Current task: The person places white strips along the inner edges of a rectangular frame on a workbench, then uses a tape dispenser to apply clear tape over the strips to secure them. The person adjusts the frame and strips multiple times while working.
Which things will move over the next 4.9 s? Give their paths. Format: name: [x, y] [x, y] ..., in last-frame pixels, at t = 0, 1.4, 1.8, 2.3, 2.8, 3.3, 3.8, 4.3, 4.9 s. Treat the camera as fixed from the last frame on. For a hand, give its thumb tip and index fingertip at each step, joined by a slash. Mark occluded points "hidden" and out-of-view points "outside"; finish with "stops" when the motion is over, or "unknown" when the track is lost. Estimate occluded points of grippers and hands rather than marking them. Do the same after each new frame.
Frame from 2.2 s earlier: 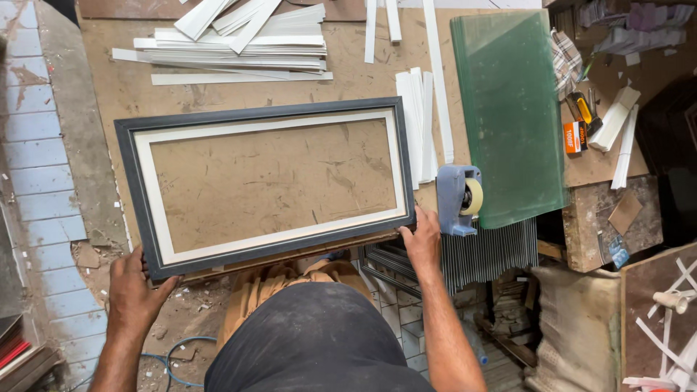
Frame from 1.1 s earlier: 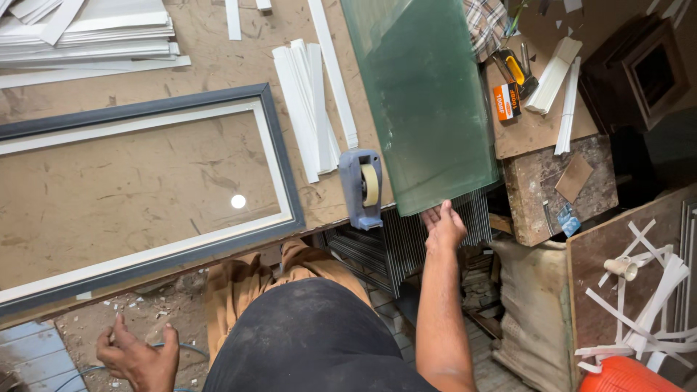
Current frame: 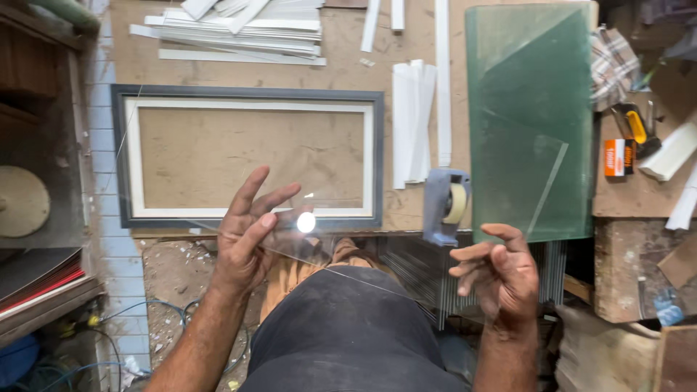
clear glass pane: [338, 191] [235, 152] [233, 153] [237, 152] [237, 150] [235, 150] [248, 152] [246, 151] [250, 154]
left hand: [263, 220]/[265, 168] [129, 208]/[121, 185] [129, 208]/[120, 187] [136, 205]/[121, 182] [142, 206]/[121, 178] [126, 214]/[116, 200] [122, 213]/[120, 202] [112, 215]/[112, 199] [119, 218]/[125, 209]
right hand: [503, 246]/[485, 226] [359, 187]/[373, 170] [359, 189]/[372, 171] [362, 191]/[373, 171] [362, 192]/[372, 170] [368, 207]/[377, 204] stops

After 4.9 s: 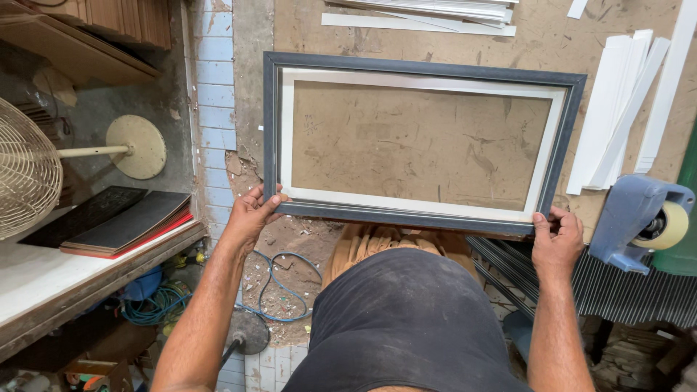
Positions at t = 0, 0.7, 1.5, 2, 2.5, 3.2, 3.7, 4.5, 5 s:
dark grey rectangular picture frame: [419, 144] [419, 145] [401, 142] [405, 142] [401, 137] [400, 144] stops
clear glass pane: [419, 144] [419, 145] [402, 142] stops
long white strip: hidden hidden hidden hidden hidden [677, 79] outside [387, 194] [391, 205]
left hand: [278, 197]/[279, 187] [290, 211]/[269, 177] [291, 210]/[278, 190] [323, 140]/[296, 108] [322, 111]/[300, 84] [406, 195]/[386, 162] [443, 220]/[425, 189] [315, 179]/[314, 174] [282, 204]/[289, 198]
right hand: [537, 214]/[548, 211] [516, 237]/[547, 207] [527, 233]/[551, 212] [535, 220]/[553, 210] [536, 221]/[552, 211] [661, 140]/[686, 149] [696, 132]/[695, 144] [558, 228]/[554, 218] [535, 226]/[538, 217]

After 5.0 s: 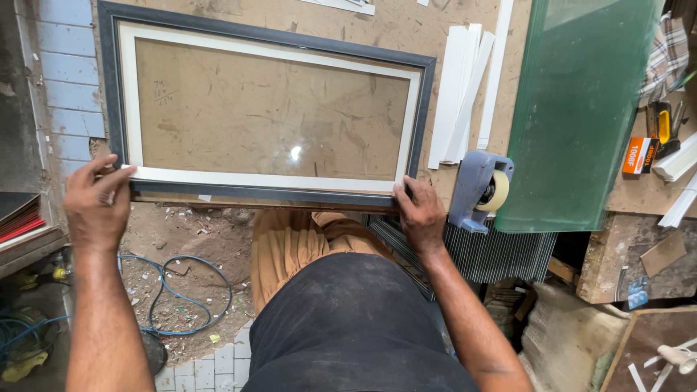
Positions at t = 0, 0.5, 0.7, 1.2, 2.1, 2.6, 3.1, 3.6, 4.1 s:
long white strip: hidden hidden hidden [493, 63] [227, 74] [272, 71] [268, 55] stops
left hand: [123, 183]/[131, 175] [132, 199]/[128, 188] [122, 196]/[123, 185] [111, 193]/[111, 179] outside [122, 36]/[101, 28] [86, 57]/[87, 61] [77, 119]/[82, 122] [151, 131]/[150, 134]
right hand: [397, 195]/[399, 186] [391, 210]/[404, 195] [446, 172]/[458, 169] [477, 125]/[498, 132] [422, 97]/[425, 90] [418, 65]/[433, 70] [442, 117]/[458, 121] [446, 130]/[454, 137] [452, 131]/[462, 138]

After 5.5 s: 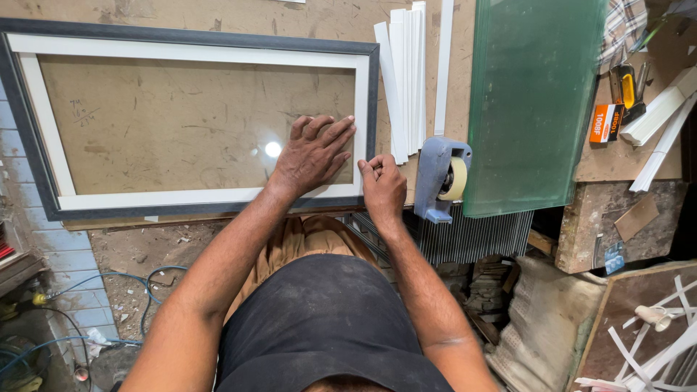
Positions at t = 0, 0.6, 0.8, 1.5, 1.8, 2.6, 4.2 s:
left hand: [346, 154]/[348, 127] [347, 155]/[352, 128] [347, 154]/[355, 130] [352, 156]/[362, 135] [346, 166]/[358, 137] [337, 189]/[356, 134] [339, 188]/[357, 135]
right hand: [362, 162]/[370, 169] [360, 205]/[364, 191] [360, 204]/[363, 189] [449, 210]/[443, 212] [445, 223]/[442, 222] [368, 200]/[367, 190] [448, 203]/[444, 207]

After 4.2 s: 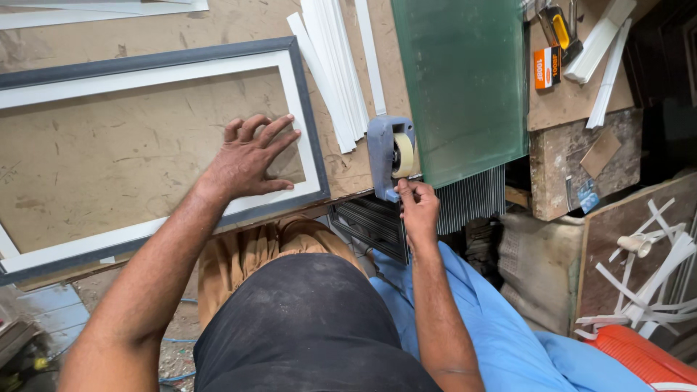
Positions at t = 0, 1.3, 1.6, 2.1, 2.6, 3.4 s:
piece of clear tape: [399, 183] hidden [306, 155] [276, 74] [265, 45] [271, 43]
left hand: [289, 191]/[293, 135] [291, 174]/[292, 126] [300, 159]/[302, 143] [268, 80]/[269, 80] [279, 74]/[258, 61] [280, 80]/[263, 60]
right hand: [401, 182]/[400, 187] [354, 214]/[361, 207] [293, 162]/[301, 146] [281, 73]/[281, 73] [270, 37]/[274, 36] [269, 39]/[278, 1]

